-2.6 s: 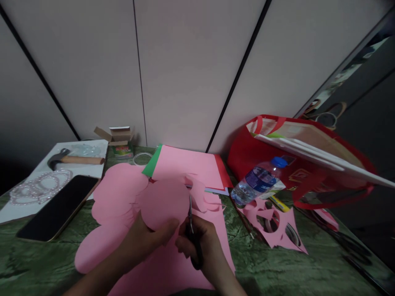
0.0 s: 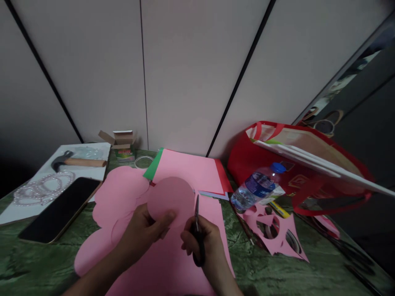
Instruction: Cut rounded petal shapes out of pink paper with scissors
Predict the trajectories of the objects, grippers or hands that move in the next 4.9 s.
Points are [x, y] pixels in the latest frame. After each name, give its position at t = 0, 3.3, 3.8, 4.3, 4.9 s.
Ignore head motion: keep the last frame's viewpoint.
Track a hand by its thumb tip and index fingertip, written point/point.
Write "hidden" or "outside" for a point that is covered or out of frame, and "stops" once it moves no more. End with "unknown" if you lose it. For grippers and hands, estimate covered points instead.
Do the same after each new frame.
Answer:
black-handled scissors: [197, 230] [202, 216] [231, 221] [185, 242] [191, 235]
pink paper sheet with ragged cut edge: [170, 255] [155, 267] [158, 214] [153, 192] [162, 191]
left hand: [174, 211]/[162, 233] [159, 269]/[144, 265] [154, 195]/[141, 211] [145, 187]/[134, 215] [170, 207]/[162, 215]
right hand: [179, 232]/[186, 234] [193, 205]/[191, 201] [216, 206]/[221, 202] [164, 256]/[167, 237] [171, 243]/[176, 234]

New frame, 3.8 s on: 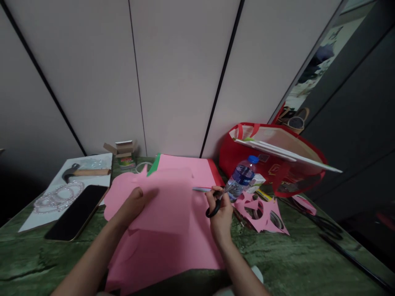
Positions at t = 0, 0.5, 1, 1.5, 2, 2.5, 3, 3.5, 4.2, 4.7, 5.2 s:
black-handled scissors: [217, 202] [184, 221] [188, 215] [188, 214] stops
pink paper sheet with ragged cut edge: [162, 202] [157, 185] [164, 186] [160, 191] [162, 192] [164, 193] stops
left hand: [157, 190]/[148, 203] [150, 183]/[143, 205] [170, 198]/[165, 205] [172, 204]/[168, 223] [172, 205]/[167, 220] [174, 206]/[176, 211] [173, 207]/[175, 213] [173, 207]/[174, 217] [173, 207]/[172, 223] [174, 210]/[174, 215] [174, 209]/[173, 216]
right hand: [205, 192]/[210, 190] [169, 231]/[170, 219] [173, 221]/[176, 216] [175, 219]/[178, 212] [173, 223]/[181, 214] [176, 219]/[177, 209] [176, 219]/[180, 212] [176, 218]/[178, 212] [176, 215]/[179, 215] [178, 218]/[183, 212] [177, 220]/[182, 213]

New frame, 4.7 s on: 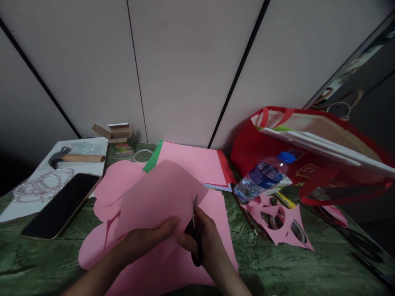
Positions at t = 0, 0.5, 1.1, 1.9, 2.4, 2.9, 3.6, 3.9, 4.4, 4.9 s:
pink paper sheet with ragged cut edge: [161, 198] [161, 198] [160, 196] [161, 196] [161, 195] [161, 194] [162, 189] [162, 189] [163, 192] [163, 192]
left hand: [172, 217]/[172, 221] [173, 216]/[171, 223] [171, 215]/[173, 220] [172, 216]/[174, 219] [171, 214]/[172, 219] [169, 213]/[171, 214] [167, 207]/[168, 205] [167, 211]/[167, 200] [168, 213]/[167, 200] [168, 215]/[168, 197]
right hand: [176, 239]/[184, 224] [174, 242]/[183, 225] [173, 235]/[179, 227] [173, 239]/[186, 228] [172, 236]/[180, 226] [172, 235]/[184, 229] [174, 234]/[185, 228] [173, 242]/[183, 223] [173, 237]/[182, 215] [175, 242]/[183, 213]

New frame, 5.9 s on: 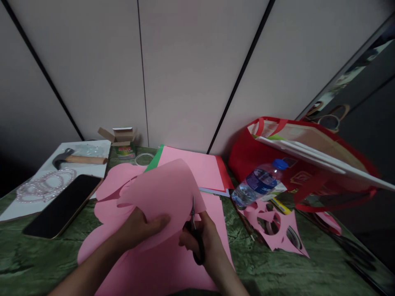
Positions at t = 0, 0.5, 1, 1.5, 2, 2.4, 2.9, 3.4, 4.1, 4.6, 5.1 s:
pink paper sheet with ragged cut edge: [164, 194] [163, 195] [165, 194] [162, 201] [160, 202] [163, 201] [162, 201] stops
left hand: [166, 212]/[166, 202] [166, 212]/[163, 201] [152, 213]/[171, 198] [175, 212]/[181, 226] [174, 213]/[175, 225] [175, 217]/[176, 229] [175, 217]/[175, 230] [176, 217]/[172, 239] [177, 217]/[165, 240] [172, 217]/[160, 238] [172, 215]/[159, 236]
right hand: [175, 233]/[185, 213] [175, 234]/[185, 213] [180, 230]/[185, 225] [170, 235]/[180, 224] [169, 236]/[174, 234] [172, 241]/[182, 229] [172, 239]/[176, 227] [174, 236]/[180, 233] [174, 234]/[183, 233] [174, 234]/[183, 236] [172, 234]/[184, 238]

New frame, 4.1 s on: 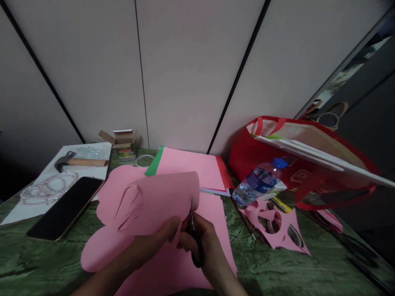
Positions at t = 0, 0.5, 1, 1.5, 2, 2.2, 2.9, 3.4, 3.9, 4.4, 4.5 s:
pink paper sheet with ragged cut edge: [162, 201] [161, 200] [162, 199] [162, 196] [163, 197] [163, 197] [163, 196] [164, 196] [165, 193] [168, 196] [168, 196]
left hand: [177, 217]/[167, 239] [173, 218]/[161, 238] [173, 216]/[161, 236] [177, 217]/[176, 229] [177, 218]/[177, 224] [177, 218]/[177, 225] [176, 217]/[175, 235] [172, 217]/[165, 231] [175, 211]/[178, 212] [176, 217]/[178, 217] [176, 217]/[178, 217]
right hand: [175, 234]/[184, 233] [175, 233]/[184, 236] [173, 234]/[185, 238] [171, 240]/[178, 231] [174, 240]/[177, 227] [173, 241]/[178, 230] [172, 241]/[181, 233] [176, 241]/[181, 234] [173, 242]/[180, 236] [171, 240]/[176, 222] [171, 240]/[176, 223]

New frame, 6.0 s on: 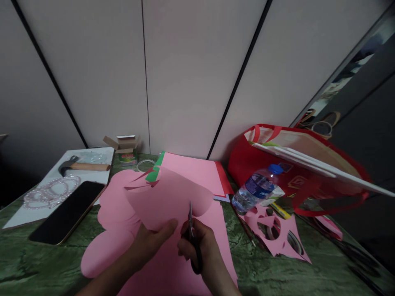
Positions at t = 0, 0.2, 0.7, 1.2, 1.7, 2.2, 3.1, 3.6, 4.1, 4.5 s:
pink paper sheet with ragged cut edge: [170, 197] [170, 197] [171, 197] [167, 199] [173, 201] [173, 201] [174, 201] [175, 199] [178, 195] [180, 192]
left hand: [174, 219]/[172, 226] [173, 219]/[171, 227] [176, 217]/[176, 222] [177, 215]/[177, 227] [180, 220]/[185, 220] [180, 219]/[184, 221] [182, 220]/[182, 237] [176, 216]/[180, 221] [176, 213]/[175, 216] [177, 217]/[178, 217]

